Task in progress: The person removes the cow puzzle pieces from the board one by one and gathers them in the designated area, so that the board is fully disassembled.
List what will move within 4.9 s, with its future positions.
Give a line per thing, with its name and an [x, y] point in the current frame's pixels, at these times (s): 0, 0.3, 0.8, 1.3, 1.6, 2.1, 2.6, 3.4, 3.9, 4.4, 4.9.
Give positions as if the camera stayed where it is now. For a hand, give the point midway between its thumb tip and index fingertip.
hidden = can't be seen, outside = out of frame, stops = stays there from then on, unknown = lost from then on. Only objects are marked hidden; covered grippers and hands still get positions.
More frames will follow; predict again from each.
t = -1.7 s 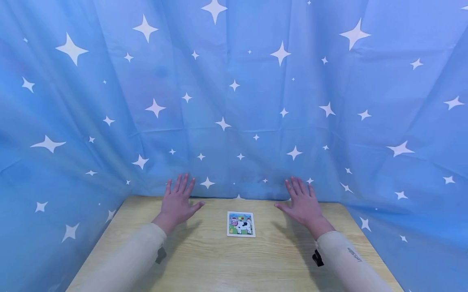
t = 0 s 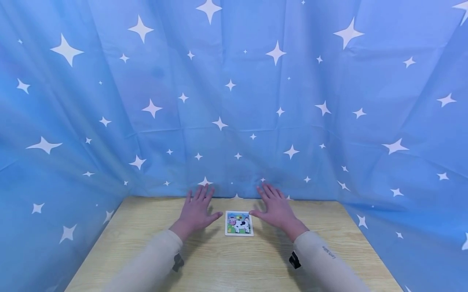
left hand: [223, 201] [227, 203] [231, 210] [235, 218] stops
right hand: [259, 199] [256, 202] [249, 208] [243, 216] [239, 217] [236, 219] [234, 219] [235, 219] [235, 218] [237, 216] [242, 213]

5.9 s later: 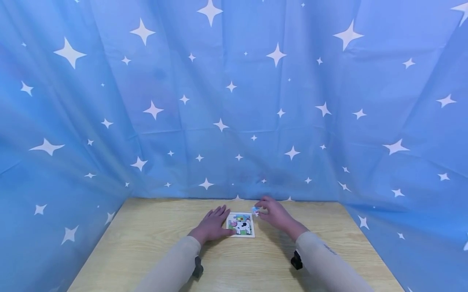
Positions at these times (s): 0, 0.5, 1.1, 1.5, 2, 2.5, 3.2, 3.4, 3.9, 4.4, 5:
right hand: [262, 212] [264, 213] [265, 217] [265, 218] [265, 218] [264, 216] [256, 216] [251, 216] [242, 217] stops

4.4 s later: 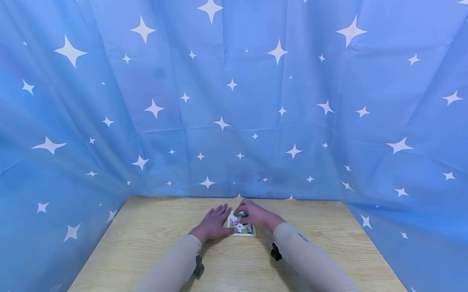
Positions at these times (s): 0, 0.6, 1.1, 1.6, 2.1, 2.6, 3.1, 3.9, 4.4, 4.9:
blue and yellow edge puzzle piece: [241, 215] [242, 215] [242, 214] [242, 215] [244, 215] [244, 215] [250, 212] [263, 209] [268, 208] [273, 208]
right hand: [242, 219] [242, 219] [242, 217] [243, 217] [244, 219] [245, 218] [252, 214] [265, 210] [271, 210] [275, 209]

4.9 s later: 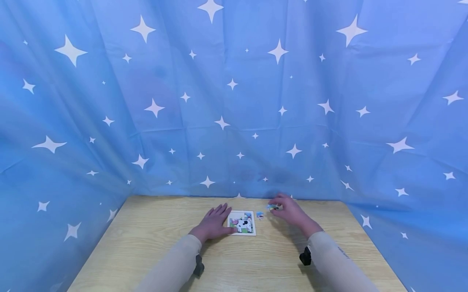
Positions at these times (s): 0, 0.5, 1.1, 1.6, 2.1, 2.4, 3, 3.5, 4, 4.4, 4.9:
right hand: [275, 208] [276, 212] [274, 216] [274, 216] [275, 216] [274, 216] [260, 216] [252, 219] stops

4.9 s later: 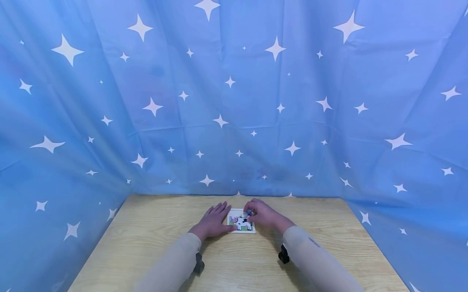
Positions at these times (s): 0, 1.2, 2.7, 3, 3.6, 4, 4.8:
blue corner puzzle piece: [249, 213] [249, 211] [265, 207] [270, 208] [278, 208] [281, 208] [282, 211]
right hand: [251, 217] [252, 214] [270, 209] [274, 209] [282, 210] [285, 210] [287, 213]

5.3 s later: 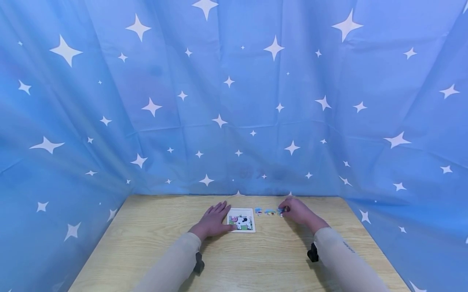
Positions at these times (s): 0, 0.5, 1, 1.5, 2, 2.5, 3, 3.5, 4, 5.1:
pink cow face puzzle piece: [234, 219] [234, 219] [234, 219] [234, 219] [234, 219] [234, 219] [234, 219] [235, 218] [235, 216] [243, 215]
right hand: [286, 213] [286, 212] [285, 211] [272, 210] [252, 215] [238, 217] [237, 219] [237, 220] [236, 220] [245, 216]

